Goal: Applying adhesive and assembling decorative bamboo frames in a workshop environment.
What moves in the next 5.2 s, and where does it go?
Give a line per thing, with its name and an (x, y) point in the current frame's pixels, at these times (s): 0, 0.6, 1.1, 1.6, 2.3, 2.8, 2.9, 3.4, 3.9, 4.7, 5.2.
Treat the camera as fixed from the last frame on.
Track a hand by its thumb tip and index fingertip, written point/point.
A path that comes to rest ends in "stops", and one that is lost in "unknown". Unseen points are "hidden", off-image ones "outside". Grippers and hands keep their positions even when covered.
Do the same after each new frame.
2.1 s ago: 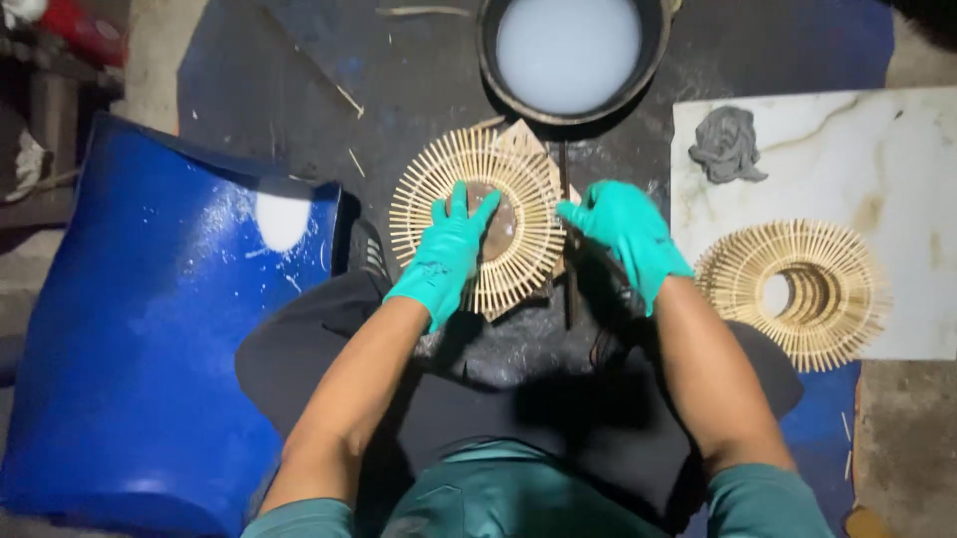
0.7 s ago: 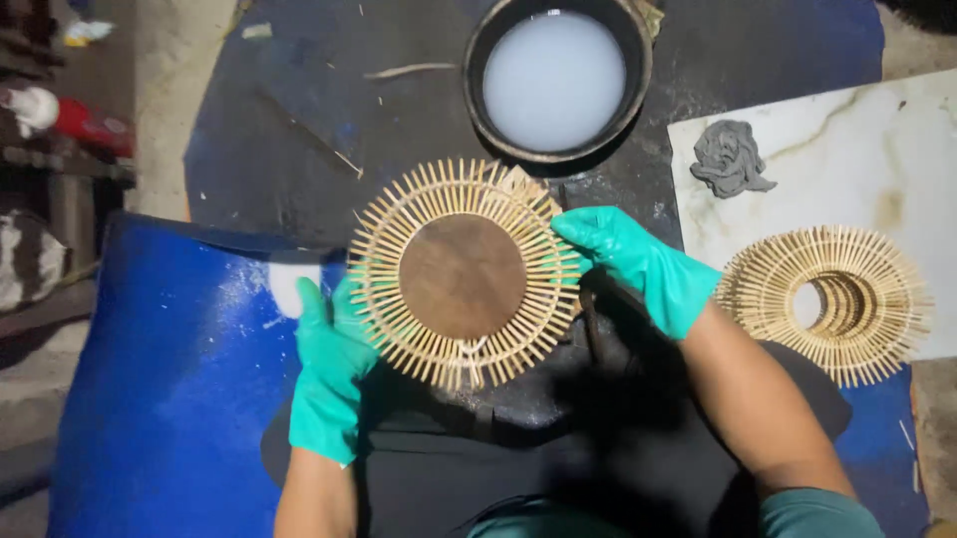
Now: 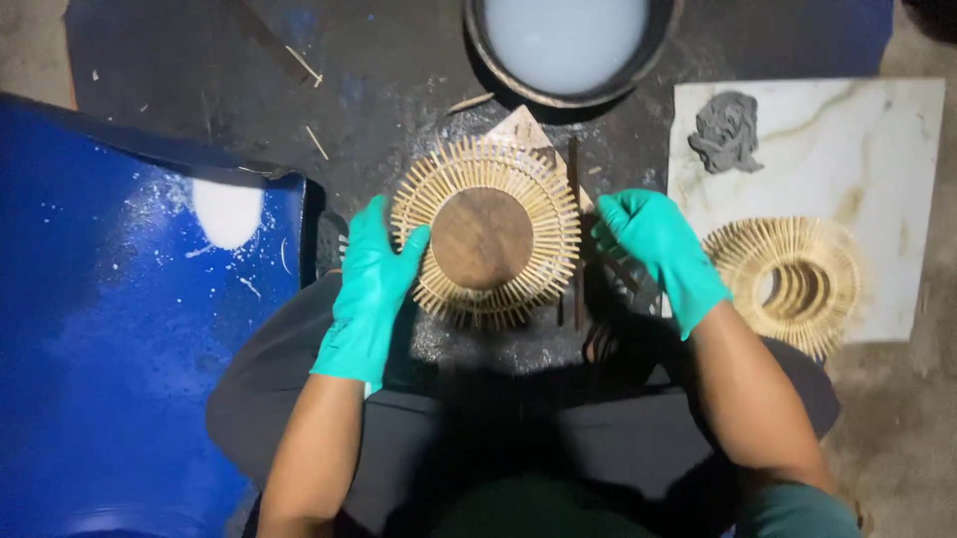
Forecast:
bamboo spoked ring with brown center disc: (484, 235) (472, 214) (480, 218) stops
long dark metal blade: (577, 239) (574, 219) (946, 298) (655, 363) (624, 361) (625, 368) (629, 365) (617, 344) (630, 381) (617, 378) (603, 374)
left hand: (428, 235)/(383, 201) (486, 255)/(451, 191) (503, 254)/(479, 185) (515, 240)/(484, 169) (515, 251)/(499, 173) (516, 249)/(500, 180) (514, 249)/(500, 181) (505, 265)/(513, 196) stops
right hand: (596, 208)/(593, 220) (561, 245)/(561, 257) (757, 266)/(753, 229) (623, 322)/(616, 278) (607, 322)/(599, 290) (606, 322)/(598, 291) (602, 320)/(589, 295) (601, 307)/(596, 277) (607, 336)/(603, 298) (595, 331)/(588, 301) (592, 332)/(589, 300)

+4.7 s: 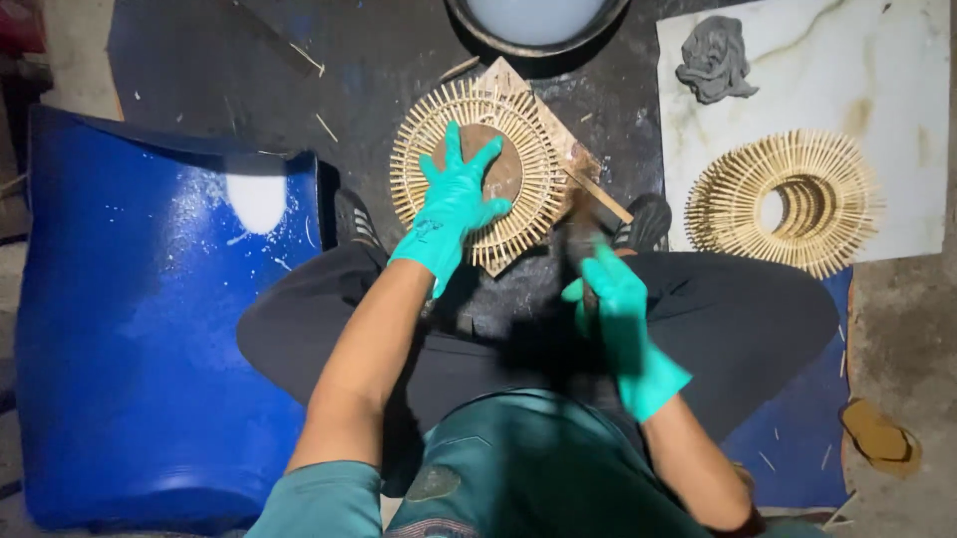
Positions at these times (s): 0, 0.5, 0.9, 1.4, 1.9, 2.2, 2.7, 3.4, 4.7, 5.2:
left hand: (505, 215)/(497, 148) (506, 219)/(501, 149) (504, 224)/(505, 154) (507, 224)/(485, 159) (506, 215)/(479, 144) (503, 218)/(488, 146) (503, 222)/(491, 149) (503, 222)/(490, 149) (510, 208)/(475, 146) (509, 215)/(478, 152)

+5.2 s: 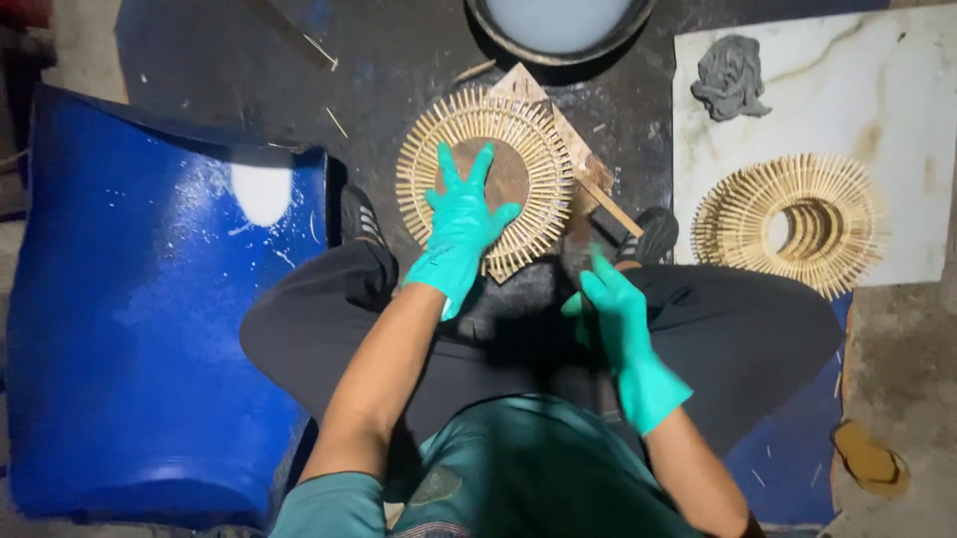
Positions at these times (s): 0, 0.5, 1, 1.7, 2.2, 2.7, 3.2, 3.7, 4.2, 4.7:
long dark metal blade: (594, 299) (595, 288) (607, 298) (629, 293) (634, 296) (638, 266) (608, 299) (603, 306) (597, 287) (599, 297)
left hand: (517, 215)/(488, 149) (511, 221)/(492, 150) (502, 230)/(500, 157) (507, 222)/(496, 150) (501, 225)/(503, 166) (508, 229)/(499, 161) (511, 214)/(487, 148) (505, 224)/(497, 159) (504, 224)/(492, 152) (503, 224)/(492, 150)
right hand: (588, 278)/(586, 248) (593, 272)/(594, 241) (622, 255)/(635, 223) (560, 266)/(545, 243) (566, 262)/(555, 240) (585, 248)/(578, 244) (608, 266)/(603, 237) (598, 276)/(592, 253) (595, 259)/(590, 235) (594, 269)/(588, 241)

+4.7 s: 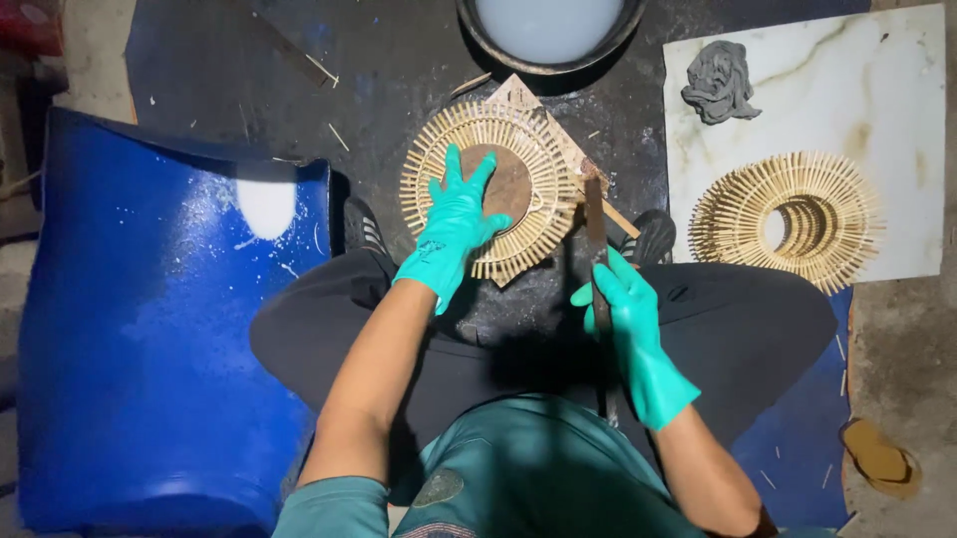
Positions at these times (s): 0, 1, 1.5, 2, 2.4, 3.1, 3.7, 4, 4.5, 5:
long dark metal blade: (601, 299) (595, 305) (592, 316) (598, 299) (597, 301) (590, 149) (619, 167) (662, 154) (590, 139) (601, 164)
flat bamboo stick: (616, 217) (616, 217) (616, 217) (616, 217) (616, 217) (608, 200) (604, 190) (626, 167) (568, 186) (600, 187)
left hand: (506, 229)/(494, 158) (499, 228)/(494, 162) (505, 220)/(485, 155) (502, 230)/(478, 173) (496, 228)/(482, 166) (411, 199)/(417, 196) (497, 222)/(468, 164) (497, 218)/(473, 163) (521, 194)/(525, 187) (505, 228)/(468, 158)
right hand: (595, 271)/(589, 245) (589, 271)/(581, 256) (588, 281)/(581, 263) (594, 268)/(590, 251) (590, 268)/(586, 251) (588, 199)/(610, 149) (608, 192)/(622, 194) (643, 174)/(647, 189) (586, 183)/(603, 168) (595, 187)/(621, 180)

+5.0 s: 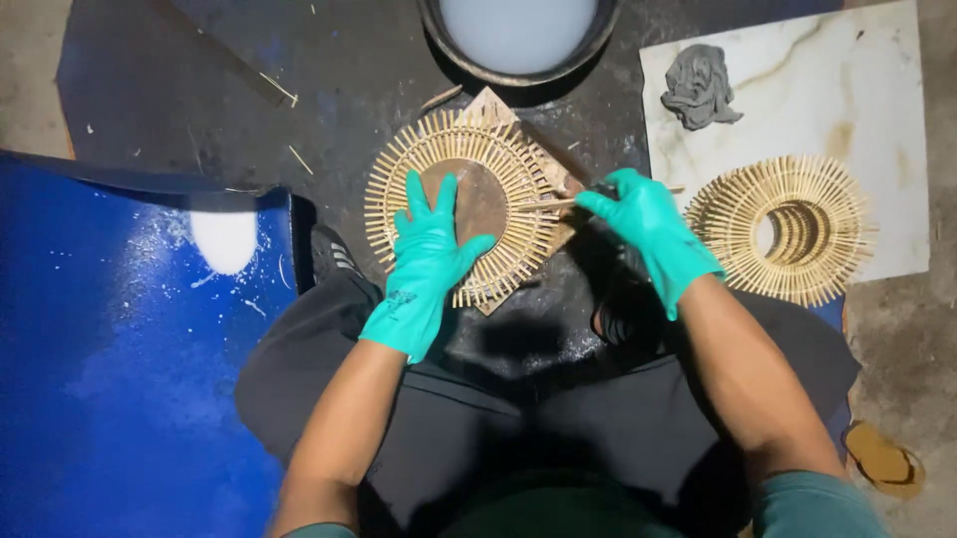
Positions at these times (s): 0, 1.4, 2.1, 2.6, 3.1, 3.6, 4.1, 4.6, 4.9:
bamboo spoked ring with brown center disc: (459, 206) (458, 200) (467, 192) stops
long dark metal blade: (583, 179) (588, 324) (600, 165) (590, 333) (589, 317) (642, 152) (588, 169) (591, 164) (591, 160)
flat bamboo stick: (583, 202) (544, 298) (584, 191) (551, 279) (550, 288) (588, 195) (583, 202) (578, 195) (577, 194)
right hand: (579, 202)/(604, 194) (582, 277)/(565, 292) (586, 196)/(616, 163) (585, 285)/(569, 277) (584, 278)/(565, 279) (602, 200)/(624, 190) (582, 203)/(615, 202) (579, 197)/(603, 196) (585, 197)/(615, 195)

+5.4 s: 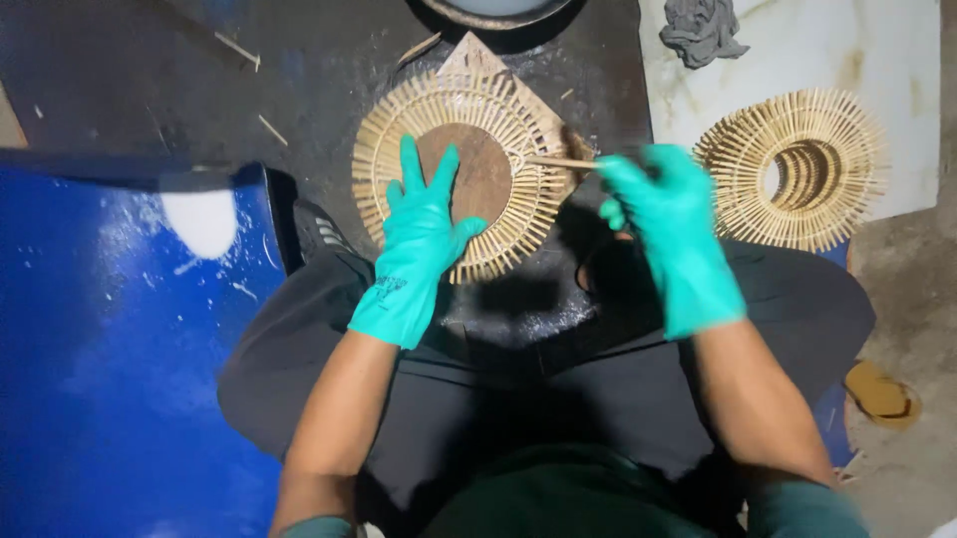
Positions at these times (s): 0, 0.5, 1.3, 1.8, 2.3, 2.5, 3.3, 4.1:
long dark metal blade: (643, 167) (674, 261) (685, 266) (688, 269) (688, 249) (698, 245) (625, 126) (610, 306)
flat bamboo stick: (580, 163) (545, 240) (555, 241) (554, 239) (564, 223) (567, 222) (579, 178) (570, 275)
left hand: (482, 226)/(451, 146) (482, 230)/(458, 155) (462, 232)/(469, 165) (477, 231)/(465, 155) (474, 229)/(465, 156) (474, 231)/(466, 157) (475, 231)/(463, 155) (481, 228)/(459, 153)
right hand: (607, 170)/(620, 163) (569, 241)/(558, 224) (572, 242)/(560, 220) (569, 236)/(559, 217) (573, 217)/(565, 202) (579, 218)/(572, 204) (584, 172)/(616, 175) (592, 270)/(576, 281)

